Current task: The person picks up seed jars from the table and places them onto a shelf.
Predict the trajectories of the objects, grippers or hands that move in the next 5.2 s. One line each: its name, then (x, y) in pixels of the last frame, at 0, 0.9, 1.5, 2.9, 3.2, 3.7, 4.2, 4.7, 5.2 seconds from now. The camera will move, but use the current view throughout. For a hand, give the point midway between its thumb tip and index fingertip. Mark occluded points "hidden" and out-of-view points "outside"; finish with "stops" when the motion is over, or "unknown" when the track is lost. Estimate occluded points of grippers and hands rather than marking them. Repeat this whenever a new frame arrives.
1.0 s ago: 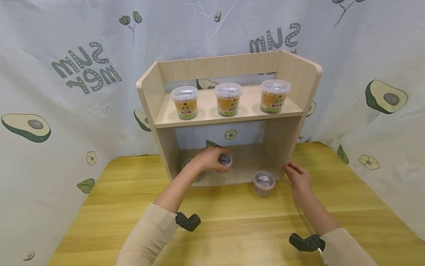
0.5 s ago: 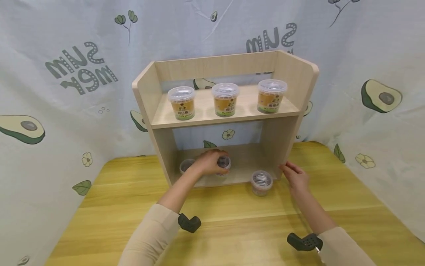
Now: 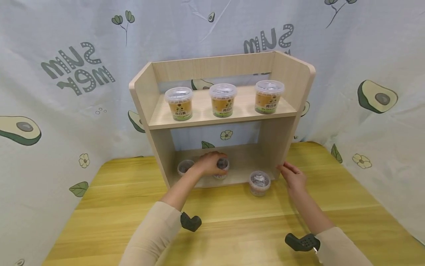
left hand: (235, 166) (235, 167) (237, 163) (257, 171) (263, 174) (272, 180) (275, 183) (274, 183) (272, 177)

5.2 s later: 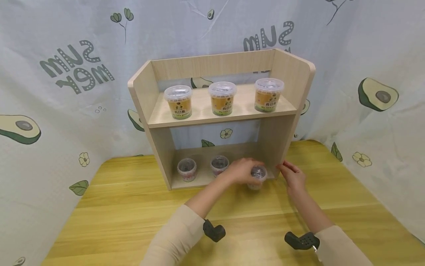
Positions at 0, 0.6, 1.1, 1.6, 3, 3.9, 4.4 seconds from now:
small pink seed jar with clear lid: (257, 177) (254, 174) (256, 164) stops
left hand: (272, 176) (268, 172) (269, 165) stops

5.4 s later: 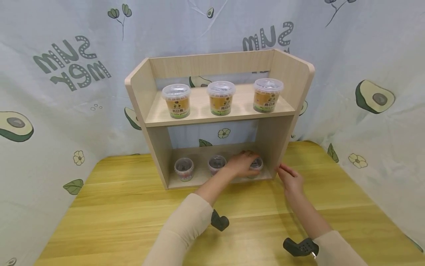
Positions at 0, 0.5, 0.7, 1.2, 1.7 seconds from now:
left hand: (268, 165) (266, 161) (263, 162) (242, 172) (230, 176)
right hand: (287, 166) (278, 166) (273, 165) (255, 169) (237, 172)

